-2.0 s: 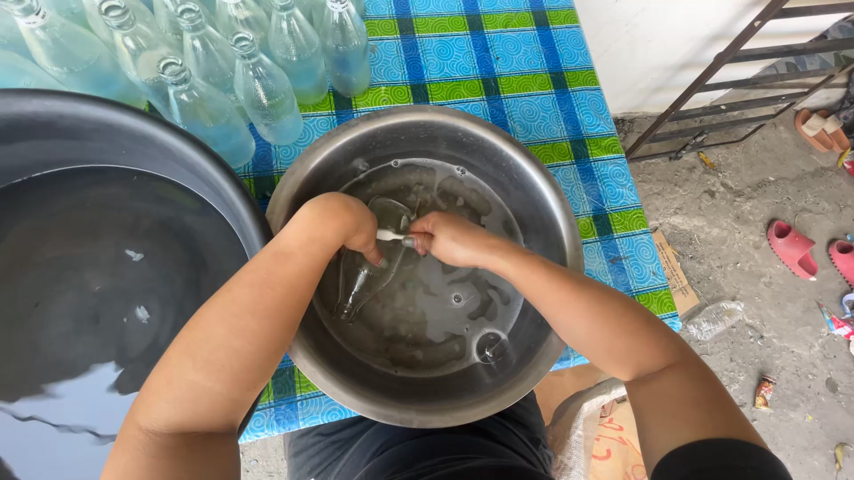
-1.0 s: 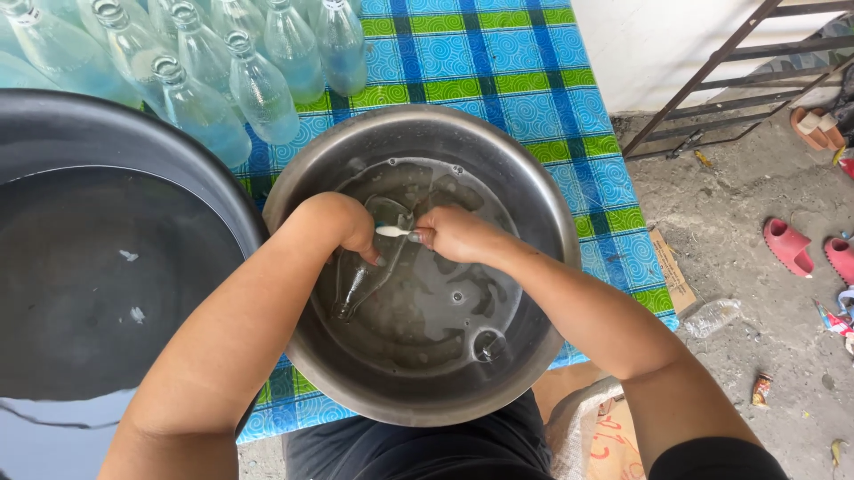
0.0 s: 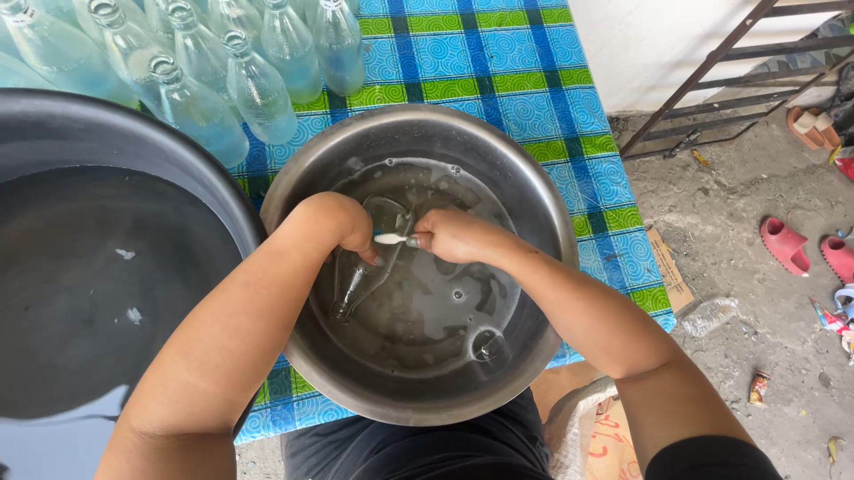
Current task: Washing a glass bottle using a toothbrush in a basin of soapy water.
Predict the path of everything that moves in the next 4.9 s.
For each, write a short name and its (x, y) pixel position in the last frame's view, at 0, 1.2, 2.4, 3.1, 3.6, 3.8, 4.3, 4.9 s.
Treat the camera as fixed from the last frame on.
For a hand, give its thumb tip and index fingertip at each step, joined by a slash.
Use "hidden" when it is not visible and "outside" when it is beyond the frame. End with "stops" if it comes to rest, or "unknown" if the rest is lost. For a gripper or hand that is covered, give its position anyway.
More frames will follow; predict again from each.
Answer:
white and green toothbrush: (438, 243) (447, 206) (460, 242) (429, 247) stops
right hand: (414, 239)/(422, 255) (429, 201)/(427, 217) (433, 261)/(443, 268) (400, 222)/(398, 212) (393, 216)/(399, 214) (398, 216)/(404, 214) stops

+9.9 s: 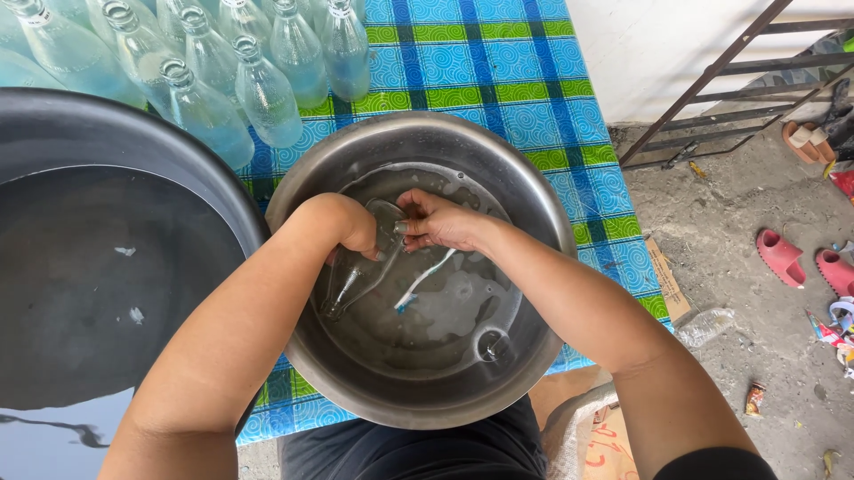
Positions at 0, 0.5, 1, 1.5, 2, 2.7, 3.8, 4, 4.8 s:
white and green toothbrush: (438, 265) (438, 265) (438, 265) (435, 273) (453, 210) (462, 214) (466, 207) (461, 208) (467, 197)
right hand: (394, 228)/(396, 207) (393, 224)/(394, 207) (393, 219)/(395, 205) (436, 286)/(428, 281) (440, 207)/(433, 215) (433, 218)/(446, 233) (436, 214)/(450, 230) (434, 213)/(445, 228) (438, 205)/(449, 221)

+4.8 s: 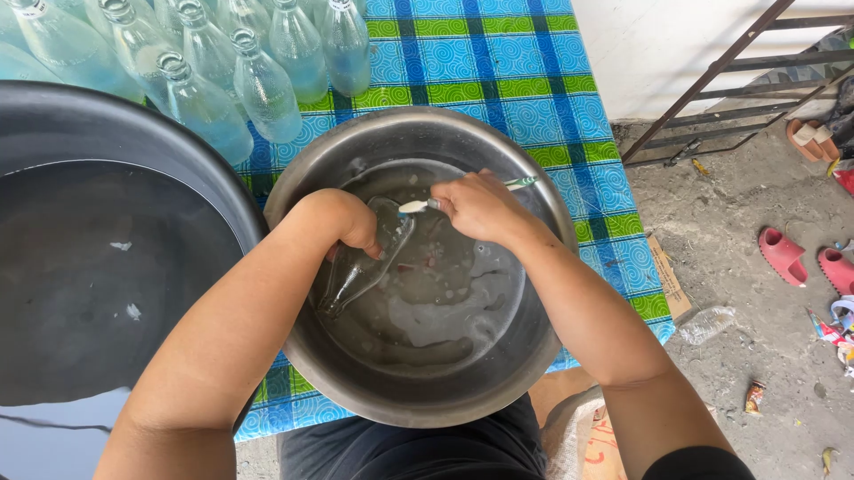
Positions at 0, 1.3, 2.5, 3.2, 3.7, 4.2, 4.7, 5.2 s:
clear glass bottle: (368, 255) (368, 254) (367, 254) (367, 252) (366, 254) (367, 253) (372, 227) (368, 234)
white and green toothbrush: (468, 195) (462, 201) (462, 199) (466, 197) (465, 194) (457, 203) (460, 218) (434, 233)
left hand: (381, 258)/(355, 240) (380, 258)/(352, 239) (381, 262)/(357, 239) (379, 267)/(358, 238) (379, 256)/(353, 233) (379, 286)/(356, 243) (405, 242)/(363, 181) (407, 235)/(374, 199)
right hand: (439, 202)/(450, 218) (432, 213)/(439, 224) (433, 210)/(439, 222) (439, 211)/(441, 218) (436, 208)/(442, 217) (425, 210)/(432, 221) (446, 215)/(437, 209) (435, 230)/(412, 201)

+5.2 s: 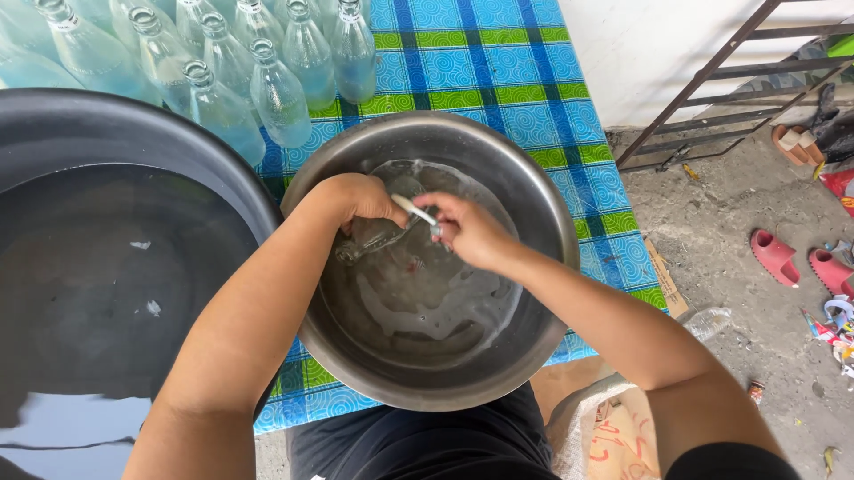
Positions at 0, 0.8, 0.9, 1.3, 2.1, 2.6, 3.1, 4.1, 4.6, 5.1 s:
clear glass bottle: (376, 231) (380, 228) (382, 229) (380, 225) (388, 214) stops
white and green toothbrush: (440, 227) (447, 226) (442, 230) (430, 242) (437, 238) (456, 217) (444, 223) (433, 235) (455, 212) (443, 224)
left hand: (414, 230)/(381, 198) (410, 252)/(382, 201) (409, 250)/(377, 192) (405, 252)/(376, 180) (403, 249)/(378, 171) (413, 232)/(374, 177) (420, 224)/(379, 189) (400, 247)/(373, 181) (409, 242)/(377, 184) (407, 227)/(383, 181)
right hand: (440, 227)/(417, 199) (446, 225)/(426, 203) (439, 229)/(419, 205) (427, 245)/(404, 223) (429, 238)/(407, 217) (455, 215)/(435, 192) (437, 221)/(420, 198) (426, 231)/(403, 210) (452, 210)/(431, 188) (444, 224)/(424, 205)

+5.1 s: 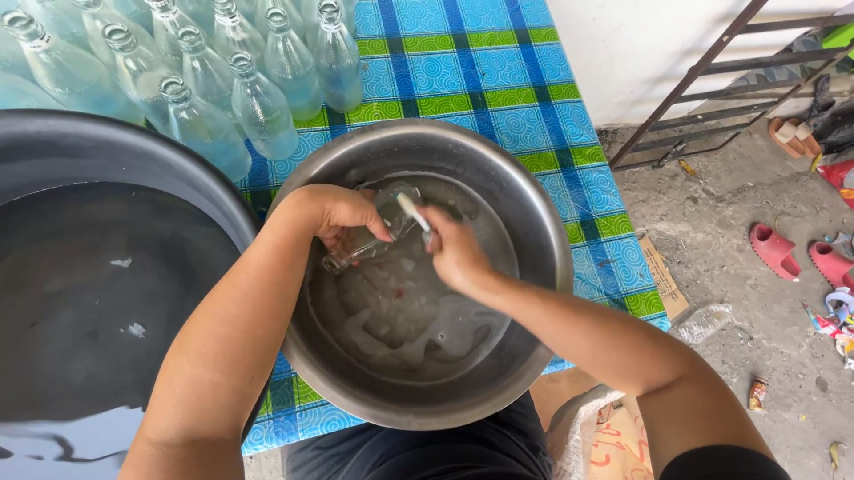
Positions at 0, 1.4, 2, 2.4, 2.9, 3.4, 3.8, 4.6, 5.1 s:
white and green toothbrush: (435, 235) (449, 220) (429, 234) (438, 226) (441, 226) (427, 243) (430, 238) (441, 224) (433, 233)
left hand: (397, 241)/(372, 193) (393, 252)/(379, 191) (393, 260)/(381, 194) (392, 260)/(381, 193) (393, 259)/(381, 193) (394, 244)/(373, 193) (397, 249)/(377, 194) (395, 262)/(379, 194) (395, 261)/(380, 194)
right hand: (435, 235)/(415, 215) (445, 220)/(420, 196) (432, 238)/(405, 212) (437, 233)/(412, 204) (438, 223)/(416, 201) (426, 243)/(405, 222) (429, 244)/(409, 216) (437, 226)/(412, 201) (433, 239)/(410, 215)

